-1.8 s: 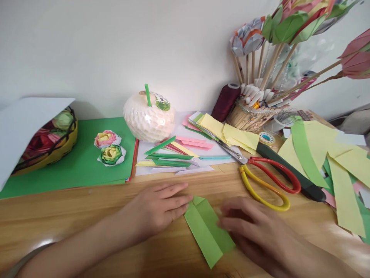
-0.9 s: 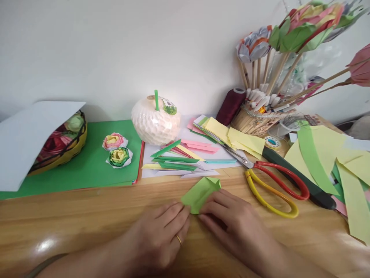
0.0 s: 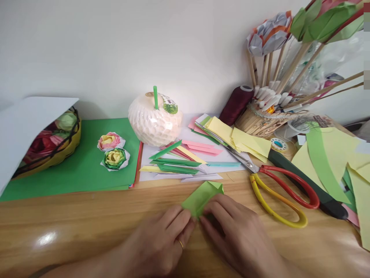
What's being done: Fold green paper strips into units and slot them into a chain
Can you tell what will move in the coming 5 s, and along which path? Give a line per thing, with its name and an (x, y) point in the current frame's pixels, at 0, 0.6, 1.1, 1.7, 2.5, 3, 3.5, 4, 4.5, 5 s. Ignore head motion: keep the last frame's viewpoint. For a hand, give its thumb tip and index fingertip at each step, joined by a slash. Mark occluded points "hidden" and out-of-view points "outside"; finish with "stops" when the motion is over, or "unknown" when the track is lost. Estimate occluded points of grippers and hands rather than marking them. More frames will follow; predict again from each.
light green paper strip: (202, 200) (209, 205) (207, 233) (205, 235) (207, 235) (202, 207) (199, 199) (199, 201) (199, 200) (200, 196)
left hand: (189, 232)/(195, 220) (185, 227)/(194, 212) (181, 222)/(194, 211) (184, 216)/(197, 208) (181, 216)/(196, 209) (181, 220)/(189, 213) (183, 220)/(189, 214) (184, 205)/(187, 212) (184, 205)/(187, 212) (184, 201)/(186, 211)
right hand: (206, 214)/(205, 221) (210, 237)/(195, 225) (209, 197)/(206, 198) (212, 212)/(201, 209) (228, 226)/(213, 219) (231, 225)/(215, 212) (219, 212)/(213, 208) (217, 213)/(213, 212) (220, 209)/(213, 213) (216, 200)/(215, 208)

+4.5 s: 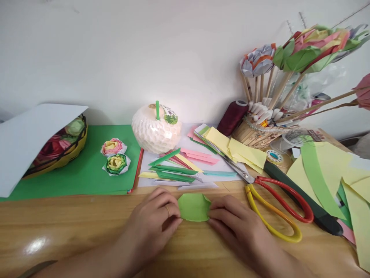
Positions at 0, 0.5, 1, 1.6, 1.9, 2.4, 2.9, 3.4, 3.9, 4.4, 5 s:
light green paper strip: (194, 208) (195, 204) (195, 203) (196, 204) (196, 204) (197, 210) (214, 226) (196, 216) (189, 215) (191, 221) (196, 219)
left hand: (179, 212)/(182, 219) (179, 208)/(181, 219) (178, 208)/(180, 213) (185, 211)/(186, 212) (181, 220)/(189, 215) (172, 223)/(183, 217) (193, 217)/(202, 209) (197, 204)/(203, 201) (169, 209)/(184, 209) (171, 225)/(183, 220) (184, 227)/(185, 221)
right hand: (214, 218)/(207, 222) (210, 209)/(209, 217) (210, 207)/(209, 215) (215, 220)/(203, 213) (224, 230)/(205, 215) (232, 245)/(210, 226) (236, 259)/(208, 242) (221, 230)/(205, 220) (211, 222)/(199, 212) (213, 224)/(200, 215) (215, 223)/(203, 213)

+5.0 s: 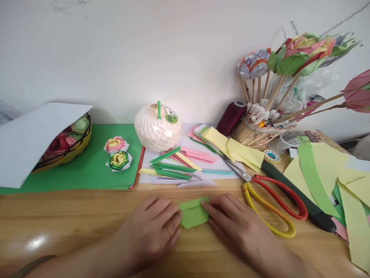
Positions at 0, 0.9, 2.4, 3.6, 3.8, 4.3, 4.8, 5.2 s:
light green paper strip: (194, 213) (190, 202) (189, 197) (192, 199) (192, 198) (191, 197) (191, 203) (191, 203)
left hand: (182, 220)/(183, 215) (179, 204)/(180, 208) (181, 195)/(185, 196) (174, 212)/(187, 203) (174, 210)/(187, 203) (174, 206)/(185, 203) (179, 212)/(183, 214) (182, 201)/(179, 208)
right hand: (212, 217)/(201, 208) (207, 205)/(207, 212) (208, 205)/(197, 200) (208, 226)/(196, 206) (209, 226)/(199, 205) (211, 211)/(202, 205) (212, 216)/(200, 215) (203, 209)/(201, 215)

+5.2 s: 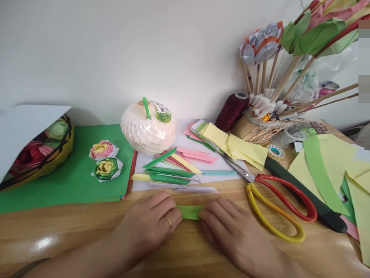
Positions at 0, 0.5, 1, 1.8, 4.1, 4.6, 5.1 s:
light green paper strip: (190, 212) (189, 210) (186, 212) (191, 217) (193, 228) (195, 224) (197, 221)
left hand: (180, 211)/(177, 218) (173, 203)/(174, 203) (177, 211)/(179, 214) (184, 239)/(182, 237) (179, 238)/(186, 234) (176, 230)/(179, 236) (175, 239)/(185, 237)
right hand: (203, 219)/(202, 224) (206, 205)/(205, 211) (199, 218)/(198, 222) (200, 235)/(196, 237) unknown

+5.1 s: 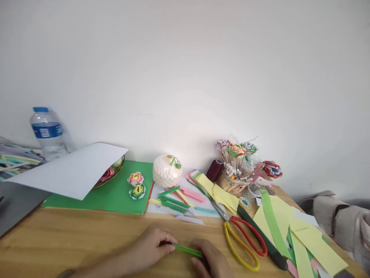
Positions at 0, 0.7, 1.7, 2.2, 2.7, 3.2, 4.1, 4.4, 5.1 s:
light green paper strip: (187, 249) (176, 239) (177, 201) (186, 194) stops
light green paper strip: hidden hidden hidden hidden hidden (203, 177) (181, 248) (180, 244) (180, 240)
left hand: (174, 248)/(179, 252) (168, 234)/(168, 242) (168, 196)/(173, 194) (171, 206)/(174, 209) (176, 220)/(184, 211) (173, 219)/(185, 208) (173, 250)/(173, 252) (170, 251)/(169, 256) (162, 239)/(166, 235)
right hand: (193, 257)/(189, 248) (182, 238)/(179, 248) (189, 202)/(188, 210) (209, 190)/(205, 189) (208, 187)/(208, 184) (215, 182)/(210, 178) (196, 266)/(186, 262) (192, 253)/(186, 253) (192, 237)/(192, 234)

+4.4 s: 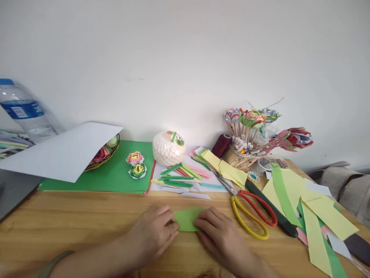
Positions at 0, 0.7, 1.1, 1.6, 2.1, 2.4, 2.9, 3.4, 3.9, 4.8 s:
light green paper strip: (187, 220) (187, 215) (187, 215) (188, 214) (190, 214) (189, 212) (189, 215) (198, 218) (191, 210) (197, 224)
left hand: (177, 228)/(176, 231) (168, 215)/(172, 211) (168, 213)/(170, 212) (169, 209)/(171, 213) (177, 219)/(188, 218) (180, 220)/(188, 216) (176, 225)/(181, 220) (157, 222)/(170, 222) (172, 224)/(179, 218) (164, 222)/(168, 226)
right hand: (200, 229)/(194, 228) (200, 213)/(200, 210) (200, 210)/(202, 212) (201, 210)/(203, 213) (208, 208)/(207, 215) (203, 235)/(191, 221) (204, 233)/(194, 222) (224, 229)/(212, 223) (199, 230)/(188, 217) (218, 217)/(214, 211)

